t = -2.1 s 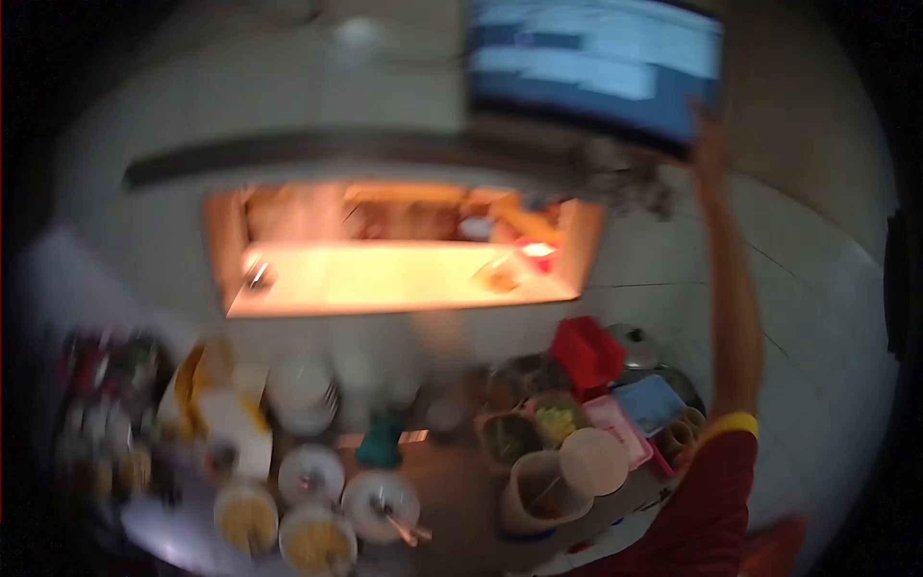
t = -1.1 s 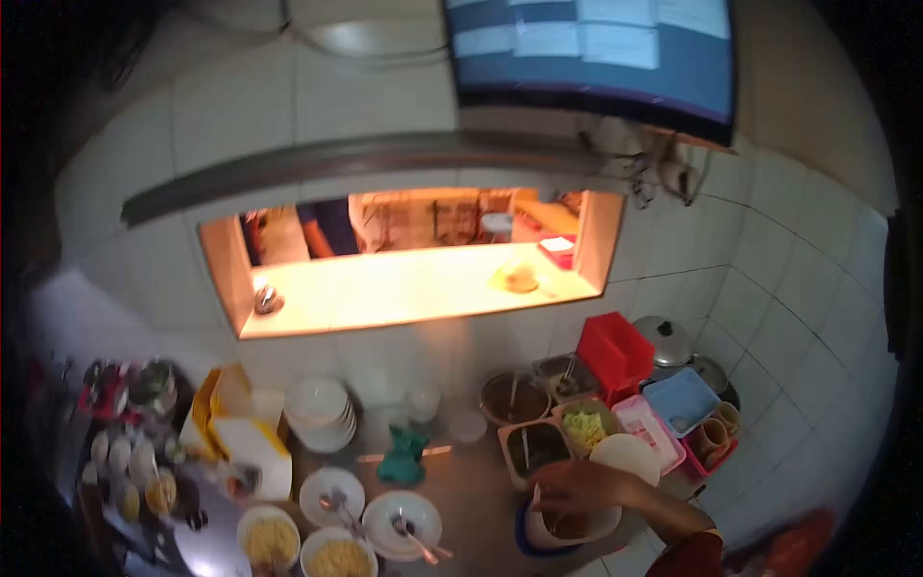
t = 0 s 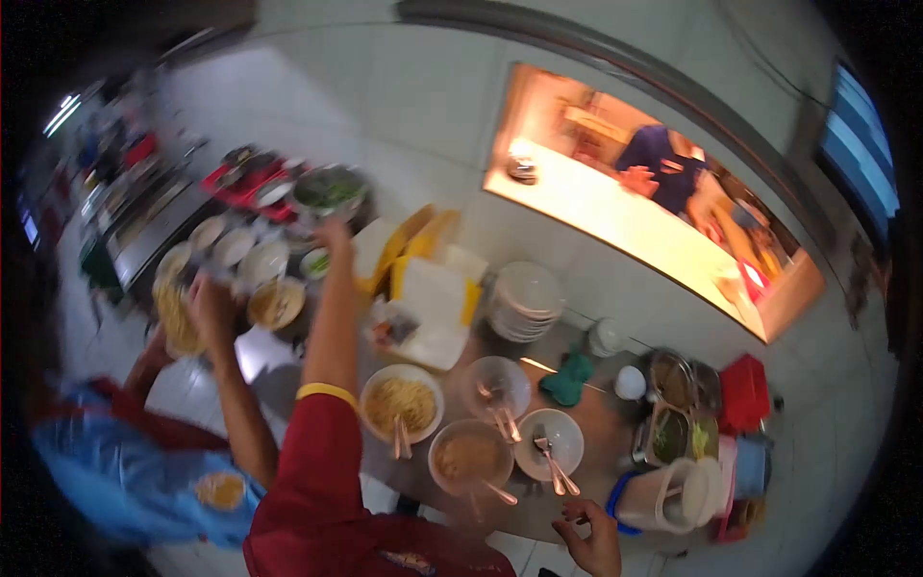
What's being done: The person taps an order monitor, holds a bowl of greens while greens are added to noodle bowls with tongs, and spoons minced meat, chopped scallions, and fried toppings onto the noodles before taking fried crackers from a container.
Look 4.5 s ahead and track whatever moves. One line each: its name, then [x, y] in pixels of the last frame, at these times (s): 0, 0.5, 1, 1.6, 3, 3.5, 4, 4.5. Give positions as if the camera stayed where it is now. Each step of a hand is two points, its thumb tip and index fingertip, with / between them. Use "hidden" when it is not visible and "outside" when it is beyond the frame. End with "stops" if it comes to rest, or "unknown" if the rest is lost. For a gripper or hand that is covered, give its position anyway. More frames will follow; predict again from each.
steel bowl of greens: [329, 193] [334, 189] [422, 183] [604, 560] outside outside [590, 575] [582, 576]
metal tongs: hidden hidden hidden hidden outside [618, 561] [617, 546] [596, 518]
left hand: [316, 220]/[316, 226] [315, 196]/[316, 209] [354, 184]/[351, 184] [536, 537]/[531, 529] outside/[544, 576] outside [516, 574]/[513, 575] outside
right hand: [563, 520]/[574, 503] [554, 540]/[567, 535] [558, 547]/[564, 524] [621, 569]/[642, 548] outside [632, 573]/[638, 569] [637, 561]/[642, 557] [616, 539]/[621, 535]

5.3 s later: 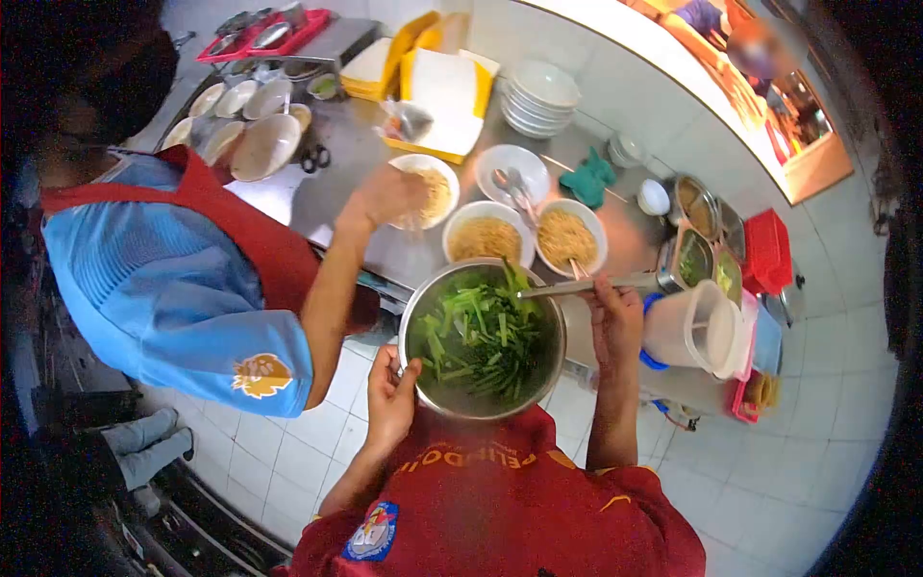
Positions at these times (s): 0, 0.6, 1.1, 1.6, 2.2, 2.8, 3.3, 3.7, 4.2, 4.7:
steel bowl of greens: [482, 339] [404, 339] [399, 356] [389, 370] [406, 349] [408, 323] [406, 335] [392, 332] [401, 318] [394, 318]
metal tongs: [584, 286] [516, 89] [479, 87] [425, 132] [427, 135] [480, 253] [421, 157] [451, 174] [439, 320] [454, 287]
left hand: [417, 360]/[414, 359] [356, 380]/[351, 383] [361, 405]/[358, 408] [365, 426]/[362, 431] [371, 398]/[369, 402] [377, 372]/[376, 375] [374, 381]/[373, 386] [366, 379]/[365, 379] [375, 367]/[372, 366] [370, 368]/[368, 367]
right hand: [603, 278]/[599, 270] [523, 86]/[524, 80] [467, 87]/[469, 83] [418, 151]/[425, 147] [421, 147]/[424, 142] [465, 262]/[460, 243] [420, 161]/[417, 151] [444, 180]/[449, 168] [425, 337]/[421, 318] [448, 293]/[451, 287]

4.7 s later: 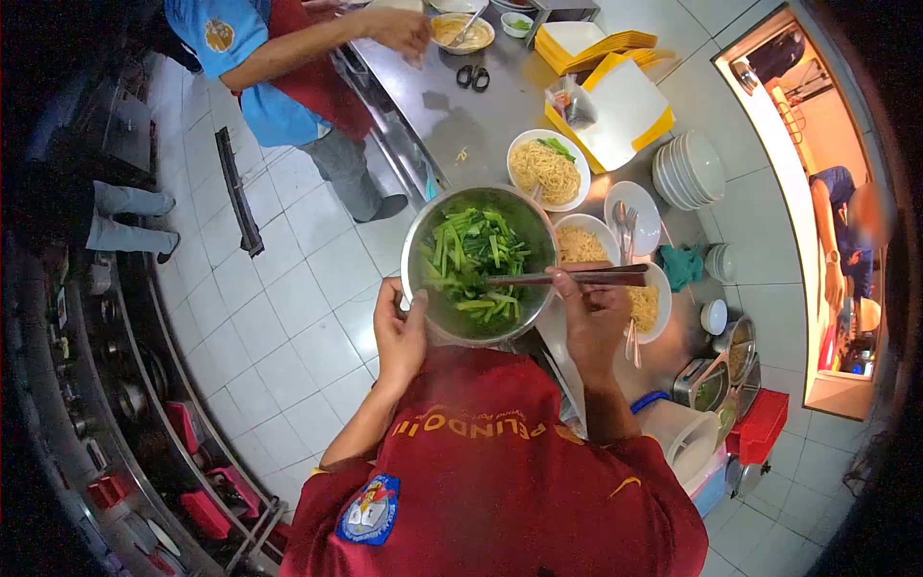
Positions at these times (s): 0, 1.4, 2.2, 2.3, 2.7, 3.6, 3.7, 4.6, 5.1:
steel bowl of greens: [479, 264] [462, 260] [437, 255] [442, 254] [494, 246] [528, 277] [525, 274] [457, 258] [488, 267]
metal tongs: [565, 277] [668, 146] [597, 146] [592, 151] [642, 229] [582, 252] [616, 250] [625, 242] [656, 259]
left hand: [423, 294]/[421, 292] [404, 285]/[400, 289] [382, 287]/[378, 289] [388, 284]/[383, 286] [432, 265]/[427, 265] [468, 289]/[463, 288] [462, 288]/[459, 286] [396, 277]/[391, 280] [427, 282]/[422, 282]
right hand: [557, 278]/[562, 274] [666, 142]/[673, 137] [589, 143]/[585, 145] [588, 147]/[586, 148] [628, 227]/[641, 217] [563, 252]/[566, 241] [601, 250]/[606, 244] [617, 242]/[618, 238] [642, 256]/[651, 247]

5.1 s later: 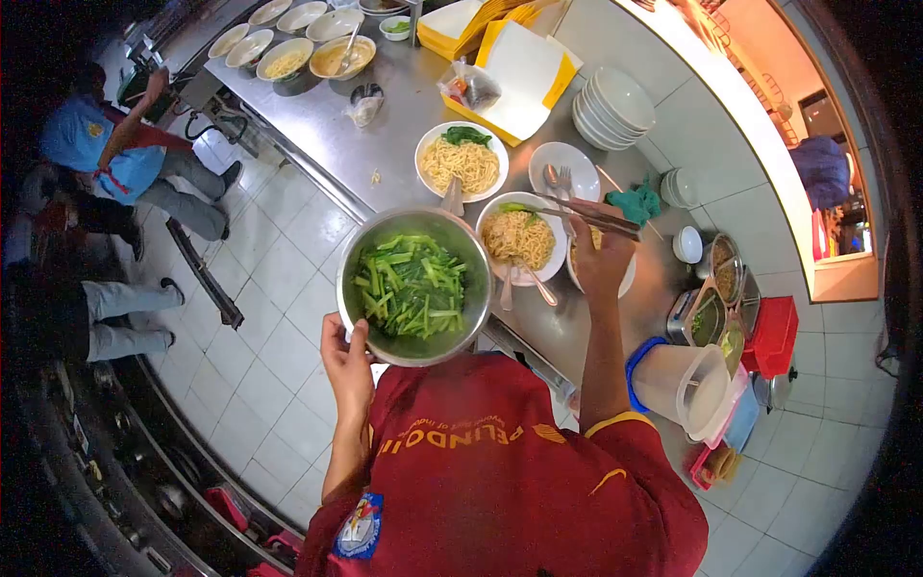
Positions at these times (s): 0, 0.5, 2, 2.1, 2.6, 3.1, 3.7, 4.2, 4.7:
steel bowl of greens: [415, 286] [438, 286] [440, 287] [440, 285] [433, 284] [437, 287] [443, 288] stops
metal tongs: [588, 218] [503, 256] [572, 239] [602, 244] [661, 236] [631, 228] [650, 244] [645, 237] [605, 277]
left hand: [362, 319]/[358, 321] [386, 319]/[383, 317] [385, 316]/[382, 318] [381, 315]/[377, 318] [377, 314]/[371, 314] [380, 319]/[377, 321] [384, 316]/[380, 316] [381, 315]/[380, 317] [394, 316]/[391, 315]
right hand: [573, 219]/[579, 207] [476, 258]/[483, 241] [561, 241]/[570, 230] [592, 245]/[605, 234] [654, 239]/[656, 233] [628, 233]/[630, 225] [639, 248]/[641, 239] [633, 239]/[635, 230] [571, 279]/[584, 258]

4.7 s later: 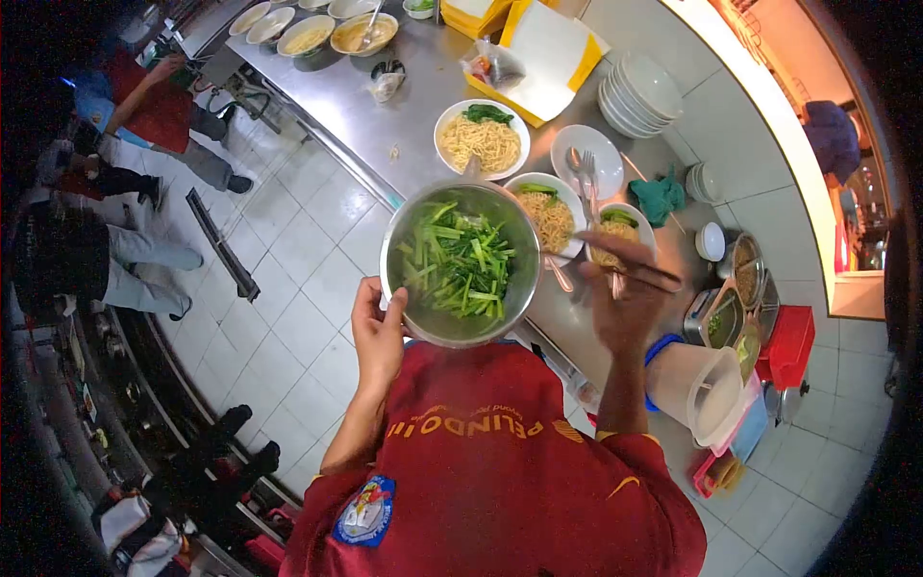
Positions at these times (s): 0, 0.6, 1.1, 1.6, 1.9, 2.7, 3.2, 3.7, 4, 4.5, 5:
steel bowl of greens: [460, 263] [458, 261] [419, 266] [444, 260] [451, 258] [422, 275] [417, 277] [428, 277] [431, 278] [426, 287] [435, 305]
metal tongs: [623, 263] [601, 229] [568, 183] [541, 273] [527, 279] [608, 174] [574, 192] [568, 196] [597, 201] [734, 271] [481, 319]
left hand: [403, 290]/[400, 289] [401, 291]/[399, 292] [365, 300]/[364, 301] [393, 298]/[391, 296] [397, 295]/[394, 295] [365, 310]/[362, 312] [364, 314]/[361, 317] [371, 310]/[367, 311] [374, 310]/[370, 313] [369, 313]/[367, 315] [386, 327]/[386, 327]
right hand: [588, 262]/[602, 241] [586, 226]/[589, 224] [560, 185]/[561, 174] [516, 276]/[529, 257] [501, 283]/[507, 278] [594, 178]/[602, 167] [562, 198]/[566, 184] [557, 199]/[561, 189] [578, 197]/[586, 186] [752, 283]/[757, 272] [455, 319]/[461, 294]

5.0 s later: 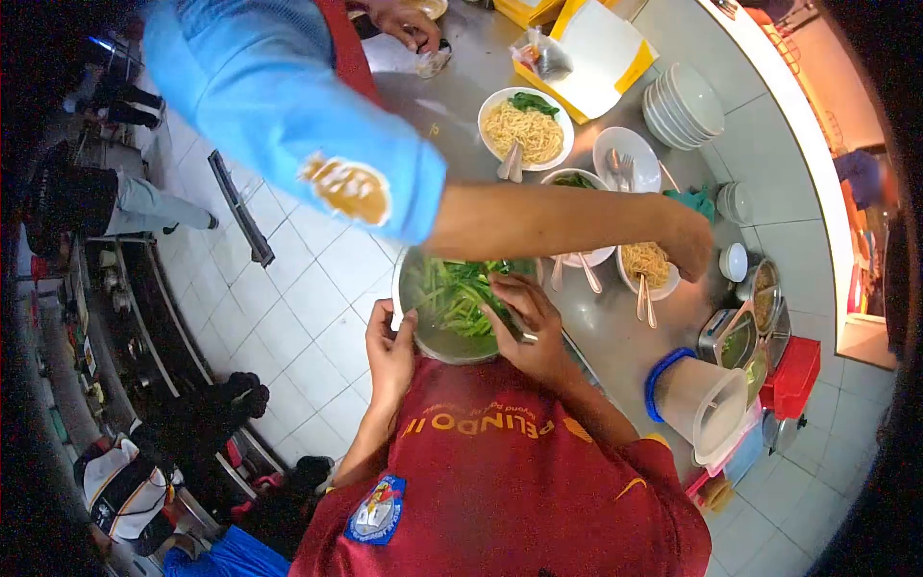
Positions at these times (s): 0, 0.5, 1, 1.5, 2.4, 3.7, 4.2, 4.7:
steel bowl of greens: [464, 296] [469, 298] [470, 290] [479, 289] [478, 290] [475, 279] [479, 277] [486, 281]
metal tongs: [513, 317] [521, 314] [592, 311] [553, 309] [581, 306] [711, 250] [705, 276] [536, 317]
right hand: [486, 314]/[496, 289] [497, 315]/[502, 301] [573, 312]/[580, 301] [510, 308]/[519, 283] [560, 306]/[566, 292] [697, 246]/[702, 236] [687, 275]/[699, 265] [508, 316]/[512, 295]

